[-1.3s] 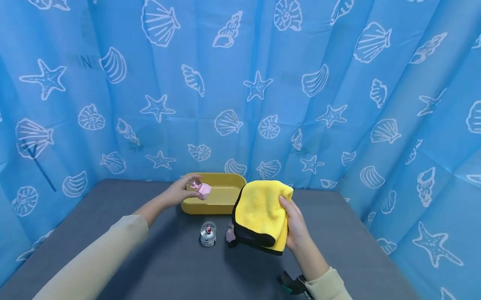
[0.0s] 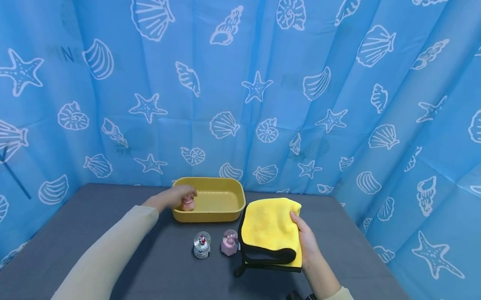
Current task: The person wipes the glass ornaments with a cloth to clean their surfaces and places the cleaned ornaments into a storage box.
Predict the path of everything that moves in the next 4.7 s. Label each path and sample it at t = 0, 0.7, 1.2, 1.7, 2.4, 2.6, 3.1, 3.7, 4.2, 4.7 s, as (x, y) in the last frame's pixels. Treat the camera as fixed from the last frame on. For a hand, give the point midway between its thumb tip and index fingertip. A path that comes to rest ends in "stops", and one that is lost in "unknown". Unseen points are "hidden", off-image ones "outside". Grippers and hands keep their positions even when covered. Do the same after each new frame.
white-based snow globe: (201, 245) (201, 245) (201, 245) (201, 245) (201, 245) (201, 245) (201, 245) (202, 243) (199, 235) (197, 224)
left hand: (194, 199) (192, 193) (187, 193) (195, 209) (198, 230) (200, 233) (206, 240) (210, 243) (207, 232) (206, 216)

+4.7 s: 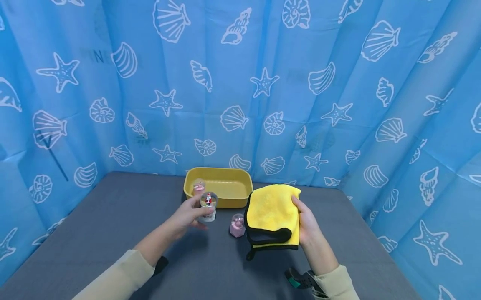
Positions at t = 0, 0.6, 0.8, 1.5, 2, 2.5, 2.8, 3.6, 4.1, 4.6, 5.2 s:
white-based snow globe: (208, 206) (208, 197) (207, 195) (210, 192) (217, 195) (223, 202) (225, 207) (222, 198) (224, 206) (226, 208) (225, 200)
yellow cloth with black trim: (272, 216) (269, 214) (267, 213) (253, 204) (244, 199) (242, 204) (242, 208) (245, 202) (241, 208) (243, 209) (243, 203)
left hand: (216, 200) (216, 191) (218, 194) (223, 193) (230, 197) (238, 202) (241, 206) (232, 201) (235, 204) (235, 207) (227, 195)
right hand: (293, 194) (290, 193) (289, 192) (272, 182) (260, 177) (239, 192) (240, 197) (253, 186) (240, 199) (248, 192) (247, 193)

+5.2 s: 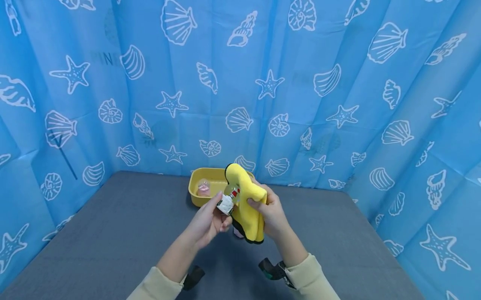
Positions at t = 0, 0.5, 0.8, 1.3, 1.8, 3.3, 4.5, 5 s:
left hand: (232, 195) (239, 203) (238, 206) (232, 196) (238, 201) stops
right hand: (252, 193) (247, 201) (254, 195) (258, 191) (247, 203) (247, 208) (261, 194) (245, 208)

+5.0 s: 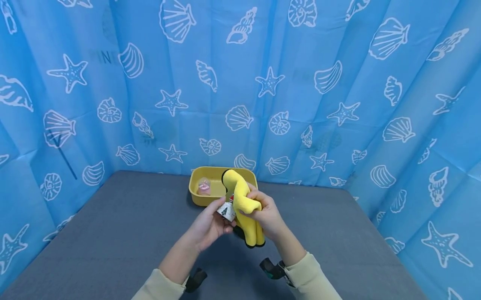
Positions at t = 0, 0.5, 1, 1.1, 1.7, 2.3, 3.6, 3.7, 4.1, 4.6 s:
white-based snow globe: (228, 207) (230, 209) (227, 205) (225, 203) (228, 208) (232, 206) (229, 183) (228, 181) (232, 183) (231, 193)
yellow cloth with black trim: (245, 208) (248, 208) (253, 202) (252, 200) (244, 206) (250, 203) (250, 194) (245, 199) stops
left hand: (235, 200) (239, 200) (233, 198) (230, 196) (234, 196) (239, 195) (236, 180) (234, 178) (237, 178) (236, 183)
right hand: (246, 207) (252, 200) (261, 193) (261, 193) (246, 203) (255, 190) (263, 174) (257, 178) (250, 185) (249, 191)

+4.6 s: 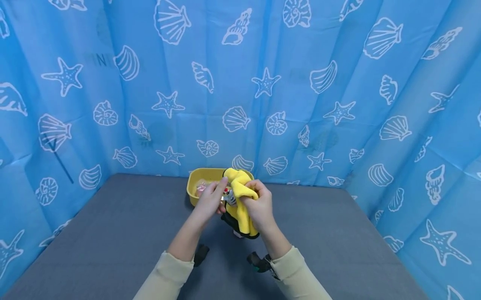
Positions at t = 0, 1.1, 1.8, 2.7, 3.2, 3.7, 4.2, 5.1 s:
yellow cloth with black trim: (241, 203) (239, 202) (243, 200) (239, 203) (243, 201) (244, 199) (250, 195) (243, 200)
left hand: (233, 184) (231, 190) (235, 191) (236, 195) (238, 197) (240, 199) (238, 198) (236, 196)
right hand: (246, 191) (239, 191) (251, 191) (240, 193) (247, 193) (250, 193) (262, 185) (244, 191)

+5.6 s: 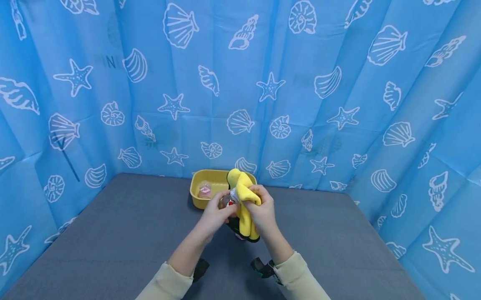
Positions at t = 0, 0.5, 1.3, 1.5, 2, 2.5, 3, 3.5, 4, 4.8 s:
left hand: (240, 198) (239, 198) (239, 202) (239, 202) (242, 203) (238, 203) (238, 204) (234, 201) (232, 202) (231, 193)
right hand: (248, 195) (254, 193) (246, 195) (245, 198) (254, 194) (255, 188) (244, 196) (254, 192) (250, 198) (261, 193)

